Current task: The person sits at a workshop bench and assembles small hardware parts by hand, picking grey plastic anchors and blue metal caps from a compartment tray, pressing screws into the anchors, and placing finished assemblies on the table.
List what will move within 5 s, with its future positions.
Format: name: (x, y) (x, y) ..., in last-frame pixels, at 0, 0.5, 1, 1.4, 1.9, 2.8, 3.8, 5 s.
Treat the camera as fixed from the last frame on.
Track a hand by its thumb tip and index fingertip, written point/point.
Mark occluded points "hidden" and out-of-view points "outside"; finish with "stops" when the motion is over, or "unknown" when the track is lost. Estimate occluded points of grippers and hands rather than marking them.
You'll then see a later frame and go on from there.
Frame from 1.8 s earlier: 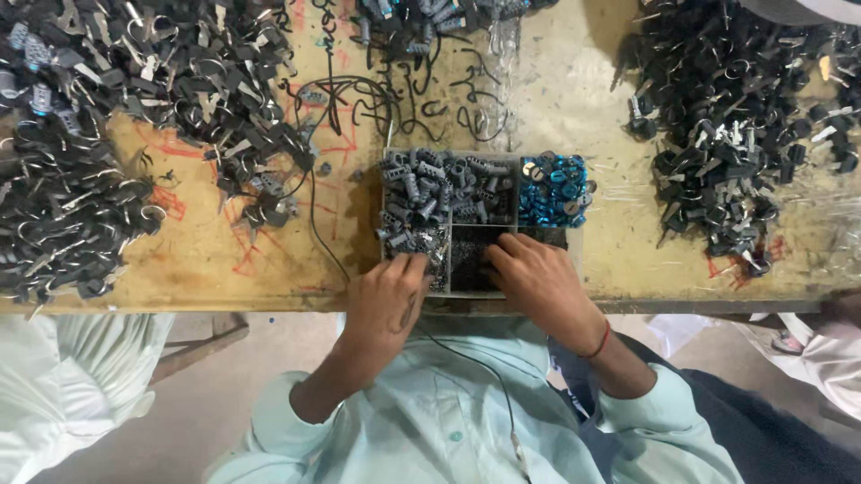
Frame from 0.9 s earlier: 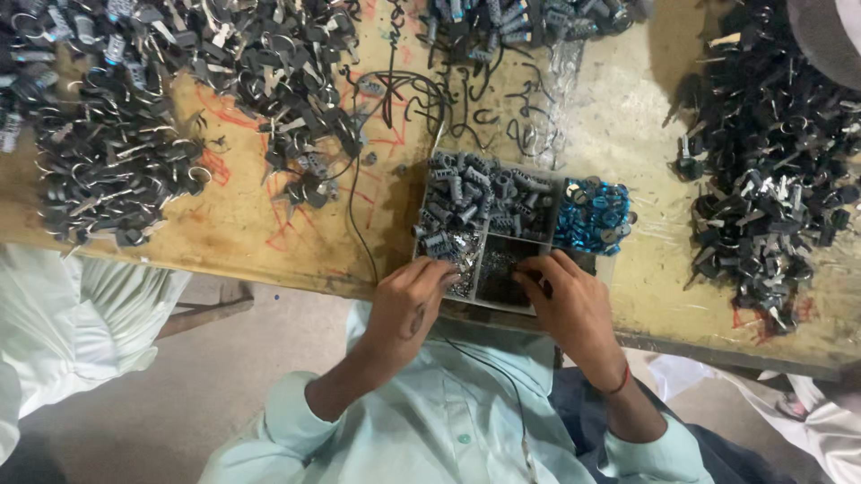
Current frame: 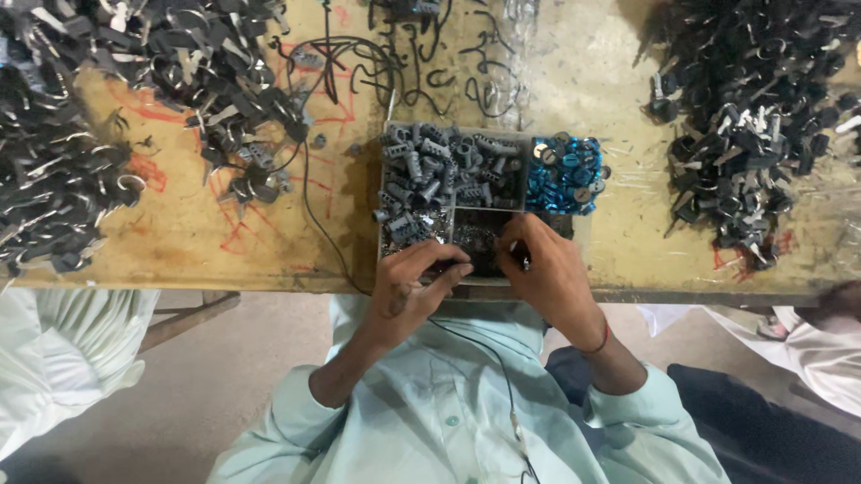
left hand: (466, 270)/(462, 258) (467, 273)/(465, 262) (470, 273)/(469, 261) (470, 269)/(469, 256) (468, 269)/(469, 256) (477, 276)/(485, 268) (517, 256)/(521, 252) (498, 257)/(507, 255)
right hand: (499, 251)/(506, 238) (485, 255)/(480, 238) (481, 260)/(476, 243) (478, 264)/(484, 251) (491, 262)/(491, 247) (495, 285)/(493, 284) (564, 225)/(560, 209) (516, 263)/(520, 261)

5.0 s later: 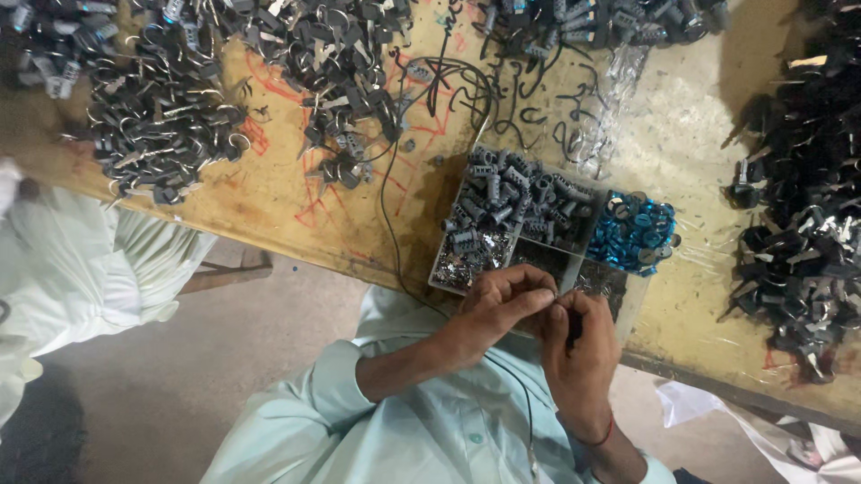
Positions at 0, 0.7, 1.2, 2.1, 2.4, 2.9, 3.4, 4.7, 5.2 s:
grey slotted cylinder: hidden hidden hidden hidden hidden hidden (564, 225) (542, 322) (536, 319)
left hand: (543, 295)/(552, 296) (547, 311)/(555, 308) (541, 311)/(547, 309) (539, 321)/(543, 319) (539, 324)/(542, 316) (528, 334)/(535, 330) (525, 312)/(533, 312) (542, 329)/(540, 307) (541, 324)/(542, 311)
right hand: (560, 306)/(564, 304) (564, 323)/(564, 308) (573, 317)/(565, 308) (564, 322)/(566, 311) (564, 328)/(556, 316) (553, 339)/(551, 323) (564, 238)/(574, 221) (551, 327)/(557, 292) (637, 271)/(646, 265)

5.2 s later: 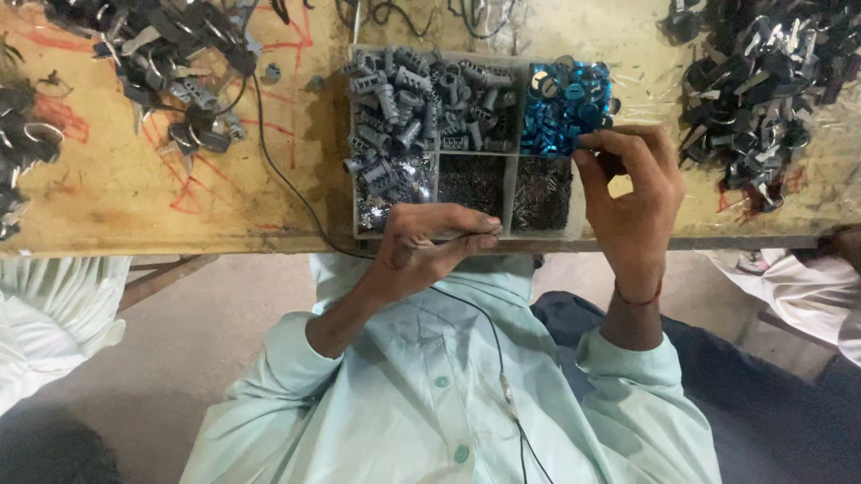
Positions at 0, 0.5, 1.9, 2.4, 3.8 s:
grey slotted cylinder: (490, 230) (497, 232) (482, 218) (484, 230) (621, 169)
blue metal cap: (580, 147) (548, 220) (495, 222) (491, 234) (618, 185)
black-headed keys on a ring: hidden hidden (801, 70) (512, 239) (616, 205)
left hand: (492, 240)/(490, 226) (480, 251)/(496, 239) (489, 240)/(498, 218) (471, 253)/(494, 229) (412, 228)/(400, 219)
right hand: (580, 150)/(588, 141) (557, 218)/(545, 203) (792, 69)/(792, 75) (522, 246)/(515, 210) (469, 211)/(473, 196)

